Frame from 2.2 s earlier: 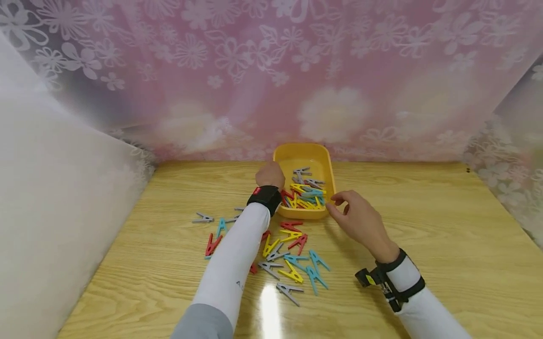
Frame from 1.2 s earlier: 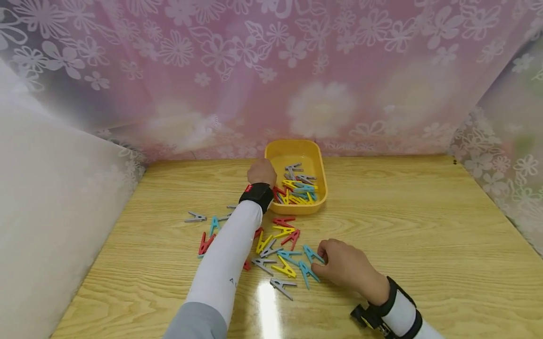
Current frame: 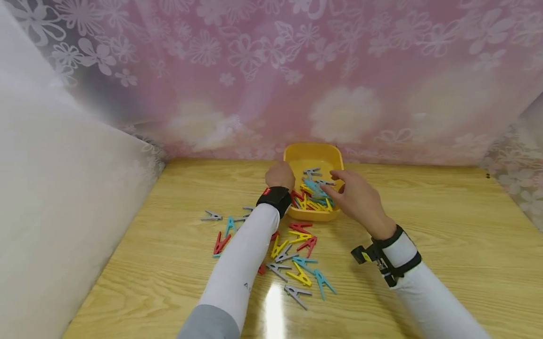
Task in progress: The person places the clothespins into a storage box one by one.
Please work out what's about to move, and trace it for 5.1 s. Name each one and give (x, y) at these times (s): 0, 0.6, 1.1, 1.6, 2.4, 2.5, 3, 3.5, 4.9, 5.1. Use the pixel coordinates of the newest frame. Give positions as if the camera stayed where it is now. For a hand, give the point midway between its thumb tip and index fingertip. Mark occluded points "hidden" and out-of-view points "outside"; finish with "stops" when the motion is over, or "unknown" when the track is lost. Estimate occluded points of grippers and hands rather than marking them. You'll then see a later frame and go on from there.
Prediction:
blue clothespin: (322, 282) (322, 282) (322, 282) (324, 280) (336, 224) (334, 204) (322, 193) hidden hidden hidden
right hand: (331, 182) (337, 221) (338, 252) (332, 291) (345, 234) (344, 216) (329, 192) (330, 227) (315, 270) (317, 268)

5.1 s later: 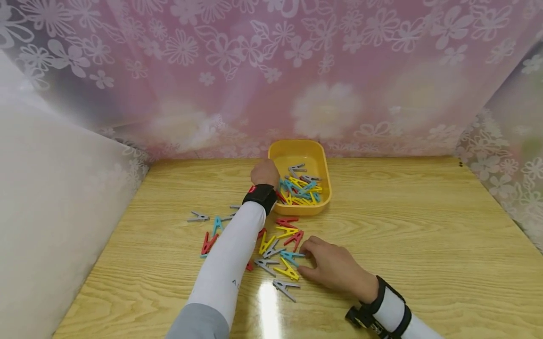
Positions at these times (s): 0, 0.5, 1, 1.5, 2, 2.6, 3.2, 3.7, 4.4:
blue clothespin: (290, 257) (307, 210) (308, 189) hidden hidden hidden hidden hidden hidden
red clothespin: (295, 238) (295, 238) (295, 238) (295, 238) (293, 240) (298, 244) (313, 194) (310, 164) (310, 164)
right hand: (303, 262) (317, 218) (315, 181) (313, 210) (294, 243) (295, 251) (308, 203) (301, 192) (286, 232)

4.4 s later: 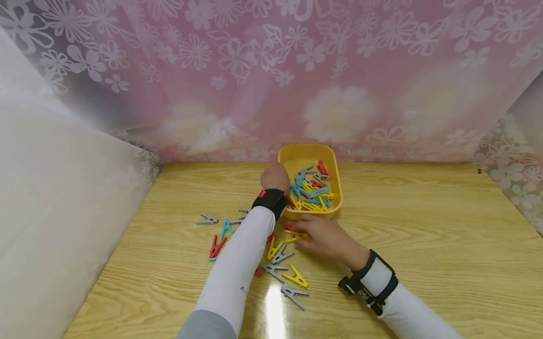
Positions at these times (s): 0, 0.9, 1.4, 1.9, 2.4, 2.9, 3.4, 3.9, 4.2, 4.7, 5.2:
yellow clothespin: (295, 236) (299, 239) (320, 182) (313, 178) (313, 178) (313, 178) (313, 178) (313, 178) (313, 178) hidden hidden
red clothespin: (291, 227) (291, 227) (291, 227) (291, 227) (291, 227) (296, 228) (299, 236) (310, 246) (320, 216) (304, 197) hidden
right hand: (295, 237) (300, 242) (323, 188) (323, 199) (317, 226) (309, 233) (311, 238) (320, 247) (327, 222) (325, 183) (340, 170)

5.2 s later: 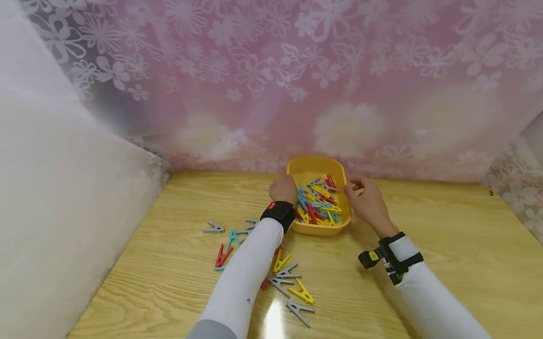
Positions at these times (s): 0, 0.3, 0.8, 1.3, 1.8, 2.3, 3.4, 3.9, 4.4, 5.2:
gray clothespin: (215, 229) (215, 229) (215, 229) (215, 229) (215, 229) (215, 229) (214, 224) (258, 187) (313, 182) hidden
left hand: (293, 184) (294, 184) (294, 185) (295, 186) (258, 181) (217, 214) (216, 225) (259, 193) (312, 180) (261, 192)

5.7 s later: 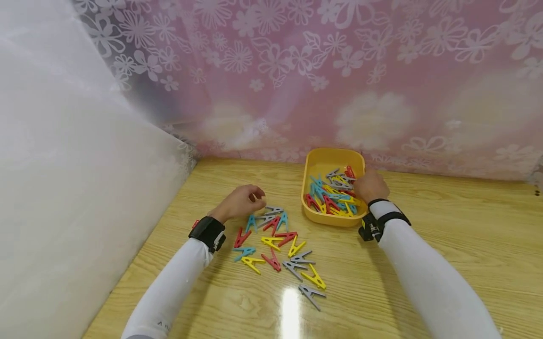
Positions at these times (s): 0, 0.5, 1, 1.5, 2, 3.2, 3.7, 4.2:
gray clothespin: (274, 211) (274, 210) (274, 209) (278, 190) (314, 175) hidden hidden hidden
left hand: (269, 200) (273, 208) (273, 209) (278, 192) (312, 178) (275, 187) (267, 210) (265, 223)

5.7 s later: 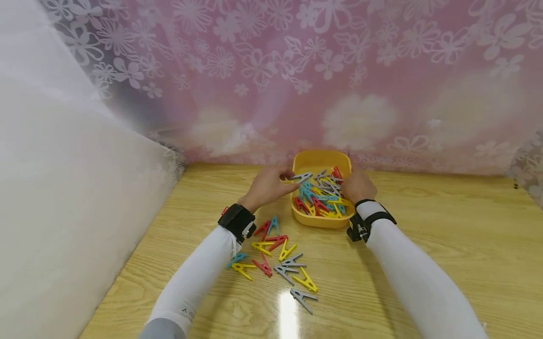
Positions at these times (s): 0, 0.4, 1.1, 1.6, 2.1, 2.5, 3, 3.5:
gray clothespin: (301, 178) (326, 173) hidden hidden hidden hidden hidden hidden
blue clothespin: (240, 226) (240, 226) (240, 226) (240, 226) (242, 227) (241, 227) (241, 217) (256, 194)
left hand: (301, 182) (324, 176) (285, 181) (243, 206) (244, 228) (246, 235) (243, 226) (257, 201)

